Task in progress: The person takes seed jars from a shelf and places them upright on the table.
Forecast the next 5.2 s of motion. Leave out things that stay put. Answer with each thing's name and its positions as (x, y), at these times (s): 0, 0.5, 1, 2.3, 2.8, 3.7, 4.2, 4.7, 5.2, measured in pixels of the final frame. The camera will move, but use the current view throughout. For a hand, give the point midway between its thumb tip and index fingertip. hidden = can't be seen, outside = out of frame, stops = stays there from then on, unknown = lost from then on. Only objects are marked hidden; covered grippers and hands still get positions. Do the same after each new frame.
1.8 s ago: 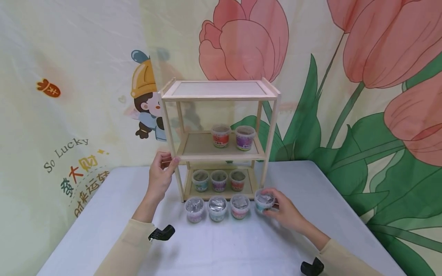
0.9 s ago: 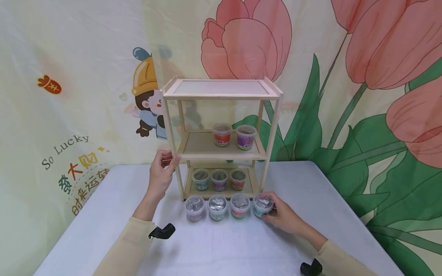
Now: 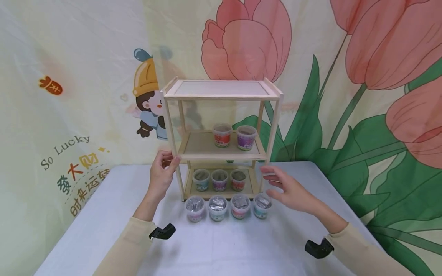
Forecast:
seed jar with red label: (222, 136) (222, 136) (222, 136) (212, 141) (209, 176) (205, 220) (194, 229) (188, 232) (187, 233)
right hand: (262, 181) (239, 150) (222, 140) (206, 140) (205, 179) (200, 225) (188, 231) (183, 234) (189, 234)

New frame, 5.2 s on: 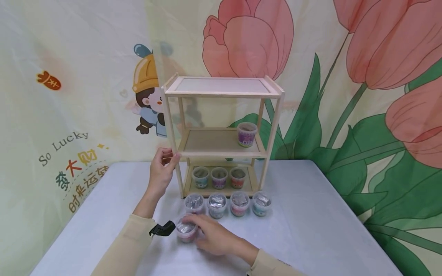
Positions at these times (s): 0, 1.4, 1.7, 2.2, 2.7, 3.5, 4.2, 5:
seed jar with purple label: (247, 134) (246, 134) (245, 134) (242, 135) (235, 160) (221, 209) (213, 228) (209, 227)
right hand: (188, 232) (240, 130) (241, 133) (236, 134) (228, 162) (216, 212) (205, 232) (211, 230)

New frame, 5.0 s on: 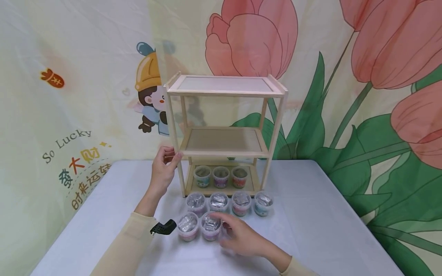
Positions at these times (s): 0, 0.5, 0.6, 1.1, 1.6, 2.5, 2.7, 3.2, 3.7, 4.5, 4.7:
seed jar with teal label: (203, 176) (203, 176) (203, 176) (203, 176) (202, 177) (200, 177) (200, 174) (207, 173) (218, 177) (238, 206) (237, 214)
right hand: (212, 229) (222, 190) (220, 183) (207, 170) (199, 171) (197, 176) (196, 173) (202, 173) (215, 179) (235, 209) (234, 216)

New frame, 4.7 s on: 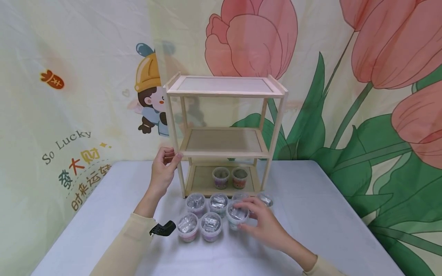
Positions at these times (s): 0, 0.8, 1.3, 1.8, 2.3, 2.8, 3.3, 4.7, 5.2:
seed jar with teal label: (238, 215) (235, 227) stops
right hand: (234, 217) (231, 230) (231, 231) (238, 226) (235, 190) (226, 183) (222, 181) (213, 176) (221, 175)

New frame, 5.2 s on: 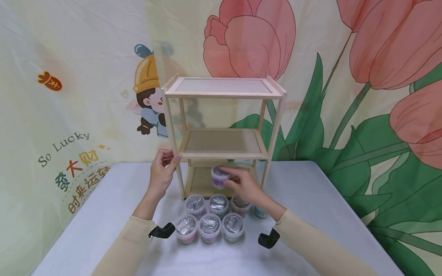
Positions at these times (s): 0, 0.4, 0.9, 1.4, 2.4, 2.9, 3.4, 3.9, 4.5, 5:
seed jar with purple label: (221, 177) (239, 181) (256, 201) (258, 218) (256, 224) stops
right hand: (220, 176) (239, 184) (256, 204) (257, 220) (257, 229) (264, 212) (248, 183) (238, 170) (236, 175) (236, 177)

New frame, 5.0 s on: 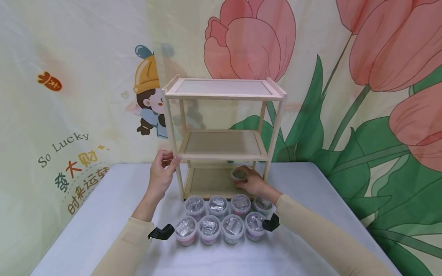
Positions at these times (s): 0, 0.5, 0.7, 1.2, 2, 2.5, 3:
seed jar with red label: (239, 177) (239, 175) (240, 174) (255, 183) (282, 209) (282, 223) (280, 228)
right hand: (236, 178) (235, 175) (235, 176) (253, 185) (280, 212) (280, 226) (279, 232)

